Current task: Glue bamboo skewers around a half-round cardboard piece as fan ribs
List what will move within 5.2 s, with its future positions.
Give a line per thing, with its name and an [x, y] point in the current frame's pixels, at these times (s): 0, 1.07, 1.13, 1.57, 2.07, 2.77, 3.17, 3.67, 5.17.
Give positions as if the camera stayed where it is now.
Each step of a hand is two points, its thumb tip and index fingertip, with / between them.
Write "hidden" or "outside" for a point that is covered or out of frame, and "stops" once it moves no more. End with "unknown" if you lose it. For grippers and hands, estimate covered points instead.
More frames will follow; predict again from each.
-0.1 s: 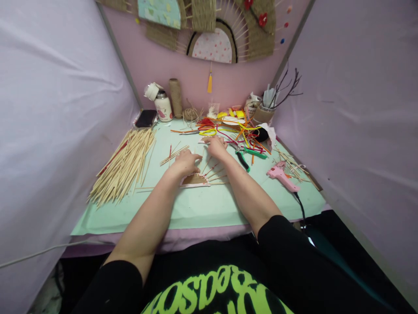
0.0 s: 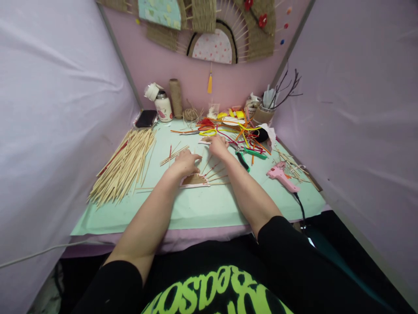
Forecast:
bunch of short bamboo skewers: [173, 156] [173, 156] [173, 156] [173, 156] [173, 143] [174, 122] [175, 178] [170, 151] [157, 155]
red-stained bamboo skewer: [170, 152] [170, 152] [170, 152] [170, 152] hidden hidden hidden [165, 153] [154, 156]
left hand: [199, 171]/[201, 158] [188, 184]/[187, 166] [186, 188]/[185, 169] [170, 159]/[166, 155] unknown
right hand: [212, 145]/[204, 141] [279, 171]/[273, 168] [285, 173]/[279, 170] [286, 177]/[280, 174] [267, 181]/[262, 178] [229, 181]/[223, 180] [197, 172]/[190, 171] [173, 159]/[175, 163] [181, 163]/[179, 161]

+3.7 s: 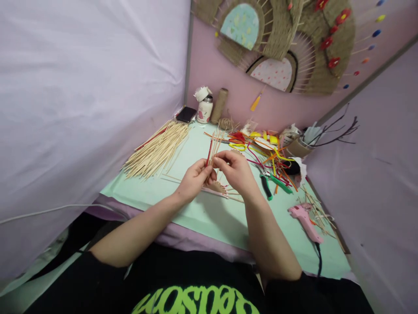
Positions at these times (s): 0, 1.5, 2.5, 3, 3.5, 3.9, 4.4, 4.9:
bunch of short bamboo skewers: [213, 152] [196, 150] stops
red-stained bamboo skewer: [210, 152] [194, 151] stops
left hand: [216, 164]/[213, 171] [203, 158]/[202, 160] stops
right hand: [214, 160]/[213, 164] [209, 165]/[207, 162] [208, 167]/[208, 166] [219, 179]/[212, 175] [215, 180]/[208, 178] [218, 174]/[211, 174] [209, 169]/[212, 175] [209, 169]/[212, 175]

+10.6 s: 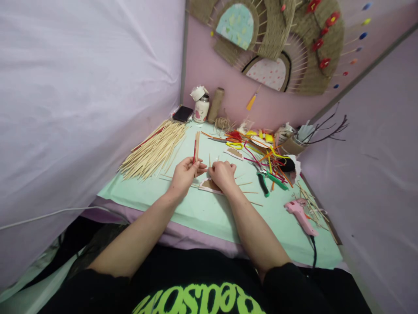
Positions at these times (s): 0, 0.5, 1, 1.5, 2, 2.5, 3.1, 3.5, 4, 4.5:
bunch of short bamboo skewers: [197, 150] [196, 151] [202, 153] [186, 149] [189, 150] [189, 149] [184, 150] [198, 146] [200, 148] [202, 148]
red-stained bamboo skewer: [195, 151] [195, 151] [201, 153] [184, 146] [188, 147] [189, 148] [182, 144] [201, 142] [203, 145] [204, 145]
left hand: [203, 160]/[201, 161] [203, 159]/[201, 162] [208, 163]/[207, 163] [194, 153]/[193, 155] [197, 155]/[196, 157] [198, 156]/[197, 157] [193, 152]/[192, 154] [196, 154]/[199, 155] [197, 157]/[200, 157] [197, 158]/[201, 158]
right hand: [213, 167]/[212, 171] [213, 165]/[213, 170] [201, 159]/[201, 161] [205, 160]/[206, 162] [203, 164]/[204, 166] [203, 165]/[203, 167] [222, 167]/[222, 170] [209, 172]/[205, 172] [206, 173]/[206, 178] [206, 173]/[206, 179]

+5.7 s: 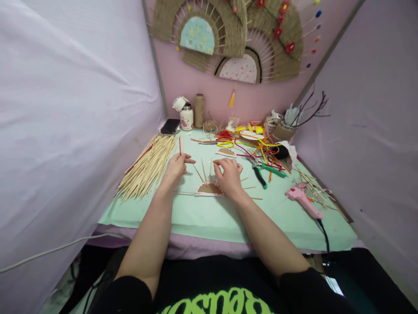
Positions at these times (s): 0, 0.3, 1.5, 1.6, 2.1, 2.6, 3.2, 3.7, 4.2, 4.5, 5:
bunch of short bamboo skewers: [180, 152] [189, 156] [173, 153] [175, 154] [170, 153] [174, 155] [177, 156] [179, 156] [165, 147] [194, 158] hidden
red-stained bamboo skewer: [180, 147] [187, 150] [173, 150] [175, 150] [169, 149] [174, 151] [177, 153] [179, 153] [163, 144] [192, 154] [151, 149]
left hand: [186, 155]/[191, 157] [195, 157]/[199, 157] [181, 152]/[183, 155] [182, 153]/[184, 156] [177, 158]/[179, 158] [179, 162]/[182, 162] [180, 165]/[181, 165] [182, 165]/[181, 165] [169, 148]/[179, 150] [200, 156]/[209, 157] [162, 146]/[170, 142]
right hand: [216, 164]/[212, 163] [210, 166]/[207, 167] [199, 177]/[197, 179] [200, 178]/[197, 180] [209, 178]/[206, 180] [205, 187]/[203, 192] [206, 188]/[204, 194] [206, 188]/[205, 194] [212, 175]/[208, 174] [206, 174]/[203, 173] [206, 176]/[204, 179]

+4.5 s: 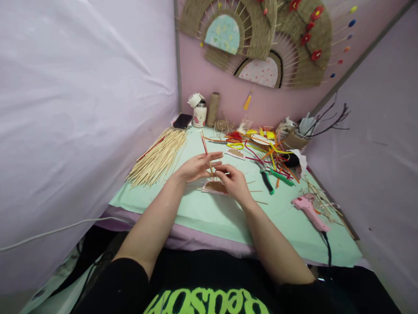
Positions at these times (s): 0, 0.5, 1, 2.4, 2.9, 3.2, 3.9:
plain bamboo skewer: hidden [210, 161] [192, 173] stops
red-stained bamboo skewer: [206, 149] [166, 140] [155, 142] [156, 142] [157, 142] [157, 142] [162, 140]
left hand: [214, 153]/[222, 154] [176, 138]/[184, 135] [163, 139]/[170, 137] [165, 137]/[172, 136] [166, 138]/[173, 136] [167, 137]/[173, 135] [172, 136]/[180, 136]
right hand: [216, 171]/[213, 170] [216, 173]/[213, 176] [205, 181]/[204, 185] [205, 179]/[203, 185] [205, 180]/[204, 184] [205, 179]/[203, 184] [203, 173]/[203, 173]

